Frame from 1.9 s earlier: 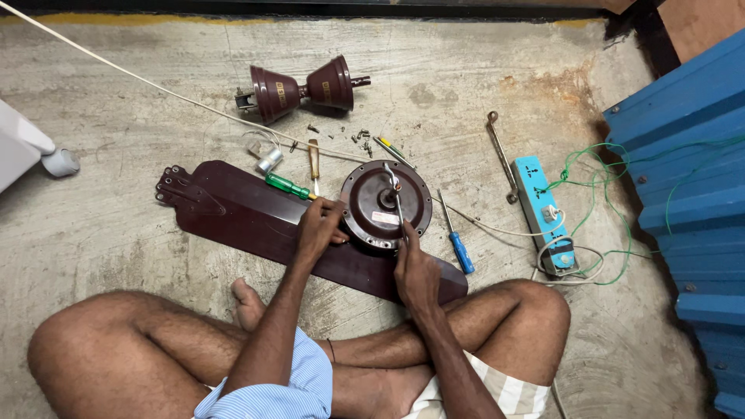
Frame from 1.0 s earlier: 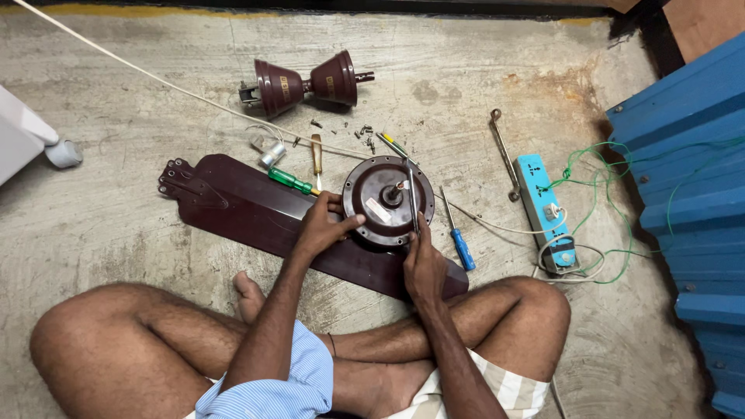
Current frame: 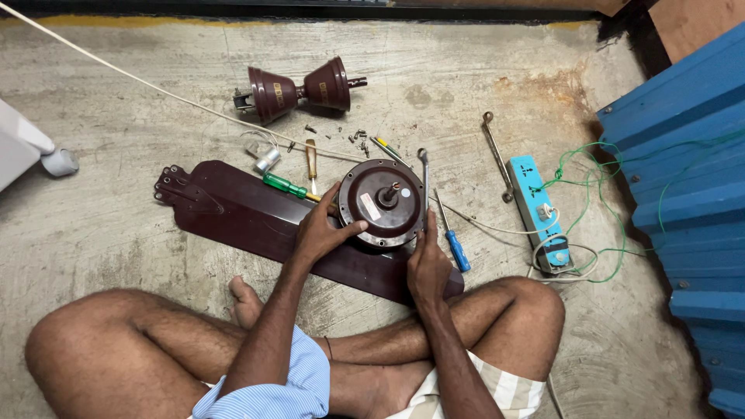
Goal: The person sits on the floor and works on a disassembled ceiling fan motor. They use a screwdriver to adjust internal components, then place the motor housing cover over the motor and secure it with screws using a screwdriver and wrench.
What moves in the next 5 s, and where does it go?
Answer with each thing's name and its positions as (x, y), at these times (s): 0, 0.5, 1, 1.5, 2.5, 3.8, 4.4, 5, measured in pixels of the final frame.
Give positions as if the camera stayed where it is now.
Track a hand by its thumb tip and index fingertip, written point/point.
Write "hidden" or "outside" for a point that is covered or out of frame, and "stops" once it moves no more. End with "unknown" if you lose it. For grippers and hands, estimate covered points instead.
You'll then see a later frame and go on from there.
silver ring wrench: (425, 191) (450, 201) (456, 190) (463, 197) stops
left hand: (366, 228)/(335, 183) (363, 220)/(337, 182) (336, 211)/(329, 215) (338, 217)/(330, 223) (337, 209)/(329, 217) (288, 154)/(282, 151) (358, 265)/(361, 256) (364, 268)/(360, 263)
right hand: (420, 236)/(432, 213) (445, 229)/(454, 212) (447, 219)/(455, 206) (429, 218)/(429, 209) (427, 220)/(426, 215) (429, 218)/(428, 213) (388, 253)/(384, 245) (369, 272)/(366, 263)

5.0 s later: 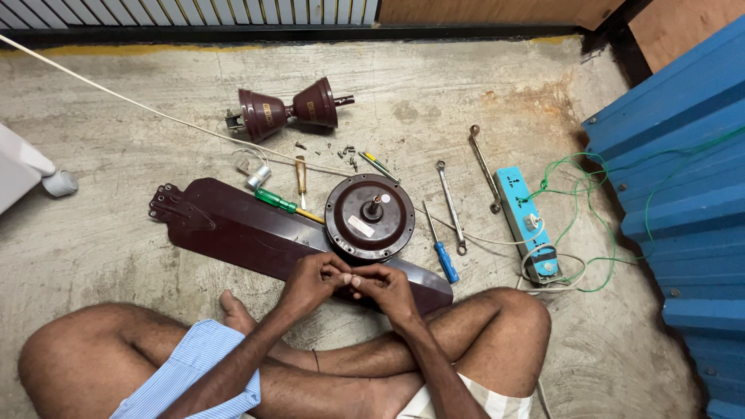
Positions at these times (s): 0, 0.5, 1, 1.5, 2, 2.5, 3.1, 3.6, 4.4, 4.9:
left hand: (350, 277)/(347, 273) (351, 271)/(344, 285) (361, 266)/(347, 247) (360, 267)/(327, 206) (360, 267)/(322, 207) (356, 262)/(321, 204) (343, 254)/(321, 203) (328, 250)/(319, 213) (356, 259)/(321, 208) (356, 260)/(321, 206)
right hand: (355, 282)/(354, 273) (355, 284)/(352, 276) (392, 256)/(391, 249) (392, 258)/(388, 246) (385, 257)/(389, 250) (403, 243)/(403, 235) (411, 220)/(408, 211) (388, 254)/(387, 244) (380, 253)/(372, 243) (380, 260)/(373, 249)

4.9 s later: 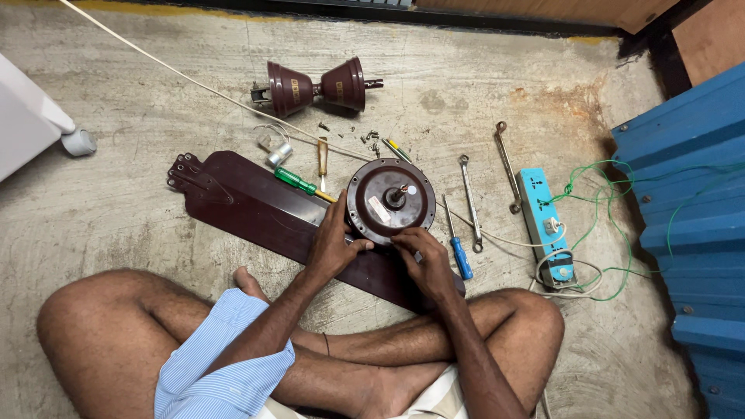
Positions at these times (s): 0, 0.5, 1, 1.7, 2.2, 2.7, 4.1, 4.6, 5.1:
round maroon fan motor housing: (391, 201) (391, 201) (391, 202) (390, 191) (389, 188) stops
left hand: (375, 248)/(344, 190) (368, 245)/(344, 190) (367, 246)/(344, 190) (376, 238)/(341, 177) (379, 237)/(339, 178) (374, 233)/(341, 176) stops
right hand: (400, 250)/(394, 238) (398, 252)/(392, 238) (395, 250)/(394, 238) (418, 221)/(429, 204) (394, 231)/(396, 220) (391, 229)/(393, 222) stops

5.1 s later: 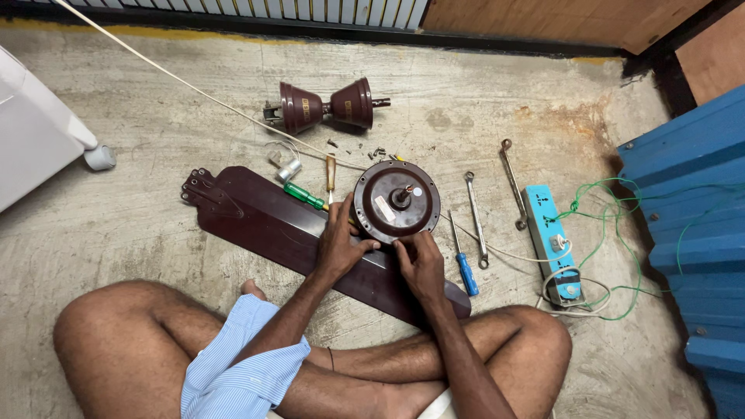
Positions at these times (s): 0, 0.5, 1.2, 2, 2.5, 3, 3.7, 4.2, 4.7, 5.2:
left hand: (381, 248)/(348, 192) (381, 249)/(348, 193) (376, 247)/(351, 194) (368, 240)/(350, 193) (367, 240)/(350, 194) stops
right hand: (395, 244)/(402, 240) (397, 244)/(400, 238) (419, 240)/(420, 232) (412, 241)/(409, 235) (408, 242)/(411, 236) (410, 243)/(407, 235) stops

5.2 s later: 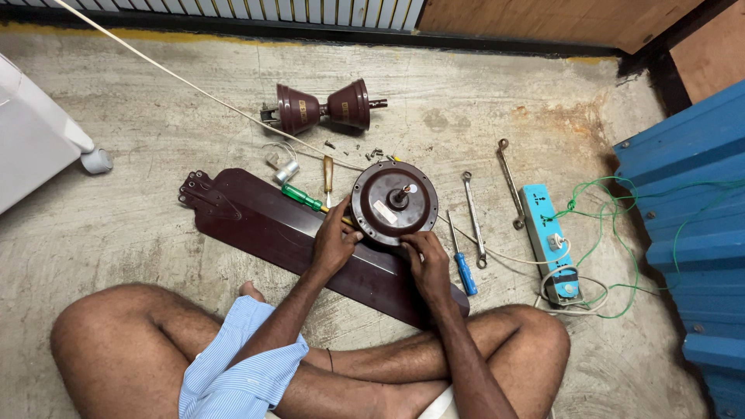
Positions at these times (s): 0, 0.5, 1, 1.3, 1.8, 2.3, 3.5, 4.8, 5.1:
left hand: (361, 238)/(349, 195) (361, 237)/(349, 195) (360, 236)/(348, 195) (360, 236)/(348, 194) (360, 237)/(348, 195) (361, 237)/(349, 195) (360, 237)/(348, 195) (350, 227)/(346, 196) (351, 213)/(346, 206)
right hand: (404, 246)/(404, 238) (405, 245)/(402, 237) (405, 246)/(402, 238) (405, 245)/(402, 237) (402, 247)/(399, 238) (401, 247)/(401, 239) (398, 246)/(407, 236) (412, 239)/(415, 236) (415, 233)/(425, 238)

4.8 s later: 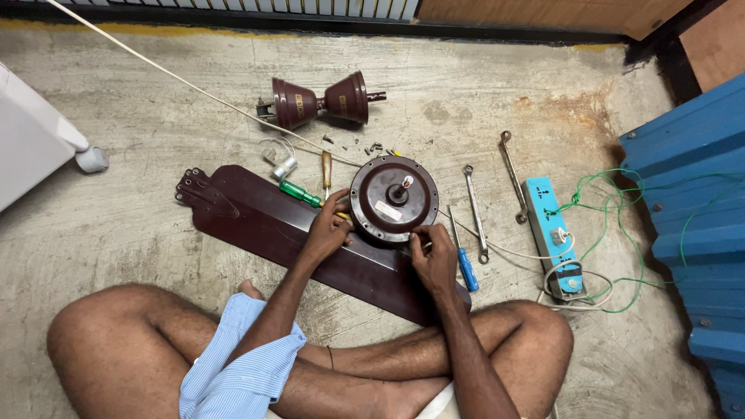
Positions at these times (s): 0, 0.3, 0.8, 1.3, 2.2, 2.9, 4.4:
left hand: (350, 223)/(345, 191) (350, 209)/(345, 202) (356, 214)/(345, 201) (359, 216)/(346, 207) (359, 217)/(346, 209) (359, 218)/(346, 209) (342, 194)/(343, 201)
right hand: (412, 234)/(416, 231) (415, 228)/(426, 234) (430, 223)/(433, 221) (431, 223)/(430, 217) (429, 219)/(433, 215) (429, 219)/(434, 221) (434, 216)/(437, 217)

